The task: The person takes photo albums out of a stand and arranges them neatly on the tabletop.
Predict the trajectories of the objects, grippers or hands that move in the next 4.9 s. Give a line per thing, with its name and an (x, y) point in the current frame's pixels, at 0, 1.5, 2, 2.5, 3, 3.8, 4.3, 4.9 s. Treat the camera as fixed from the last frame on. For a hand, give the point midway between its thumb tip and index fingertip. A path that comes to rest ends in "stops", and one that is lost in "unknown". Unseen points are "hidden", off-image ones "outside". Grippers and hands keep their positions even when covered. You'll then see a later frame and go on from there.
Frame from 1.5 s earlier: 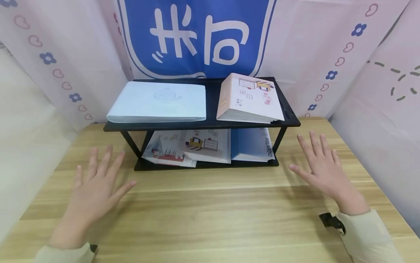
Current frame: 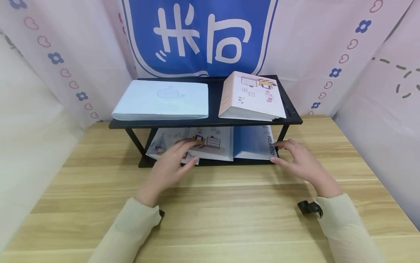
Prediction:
left hand: (193, 150) (231, 145) (232, 148) (234, 151) (235, 154) (232, 153) (231, 156) (229, 157)

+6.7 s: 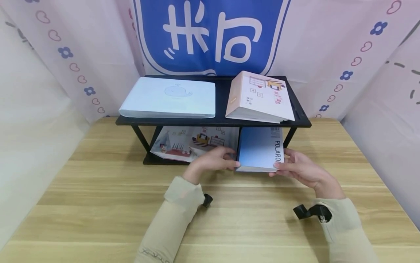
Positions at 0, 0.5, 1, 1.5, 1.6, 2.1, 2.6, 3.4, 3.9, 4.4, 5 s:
blue Polaroid photo album: (261, 147) (260, 148) (257, 149) (252, 149) (251, 150) (245, 151) (237, 153) (220, 155) (206, 156) (191, 158) (173, 162)
left hand: (232, 158) (231, 156) (229, 158) (225, 159) (224, 160) (218, 162) (210, 163) (191, 164) (178, 166) (162, 168) (144, 169)
right hand: (268, 159) (269, 158) (266, 157) (262, 159) (261, 160) (255, 162) (246, 163) (228, 166) (214, 167) (200, 169) (182, 174)

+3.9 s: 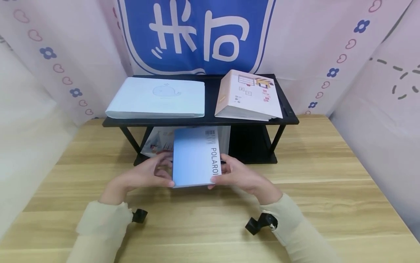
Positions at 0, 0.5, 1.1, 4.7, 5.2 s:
blue Polaroid photo album: (197, 156) (180, 157) (160, 162) (104, 181) (101, 182)
left hand: (169, 167) (152, 169) (134, 171) (69, 189) (67, 190)
right hand: (205, 167) (190, 169) (172, 174) (113, 198) (116, 196)

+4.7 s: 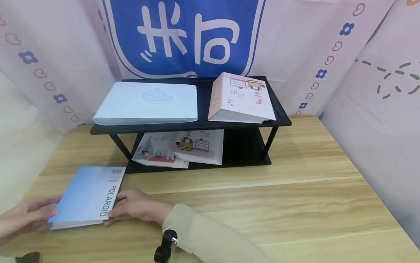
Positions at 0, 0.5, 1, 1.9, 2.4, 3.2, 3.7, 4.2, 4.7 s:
blue Polaroid photo album: (90, 195) (86, 197) (83, 200) (81, 203) stops
left hand: (53, 202) (50, 203) (51, 205) (59, 189) (72, 178) (109, 165) (131, 155) (152, 148) (163, 144)
right hand: (102, 210) (105, 207) (104, 206) (118, 198) (133, 191) (162, 180) (181, 171) (197, 161) (205, 154)

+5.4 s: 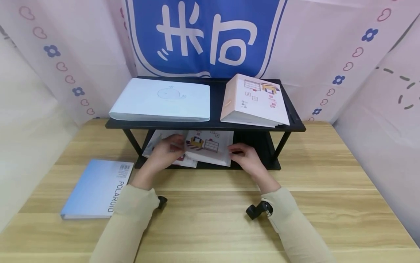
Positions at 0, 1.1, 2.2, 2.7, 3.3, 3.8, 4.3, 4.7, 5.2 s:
left hand: (179, 144) (182, 145) (185, 150) stops
right hand: (223, 152) (221, 149) (225, 149) (225, 149) (226, 146) stops

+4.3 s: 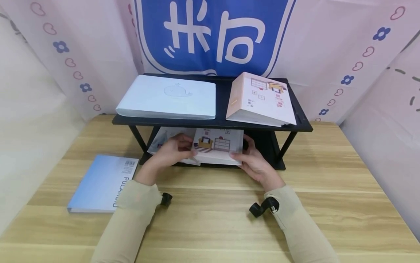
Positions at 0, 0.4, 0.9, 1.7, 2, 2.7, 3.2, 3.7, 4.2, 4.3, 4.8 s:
pink album with armchair illustration: (218, 144) (219, 144) (217, 145) (215, 149) (215, 150) (210, 155) (204, 160) (194, 167) (187, 170) (185, 171) (176, 175)
left hand: (188, 147) (190, 149) (188, 149) (186, 155) (185, 157) (181, 166) (174, 172) (164, 178) (154, 182) (154, 181) (144, 187)
right hand: (232, 144) (234, 143) (232, 144) (231, 150) (231, 152) (225, 159) (220, 164) (212, 172) (204, 174) (203, 174) (194, 178)

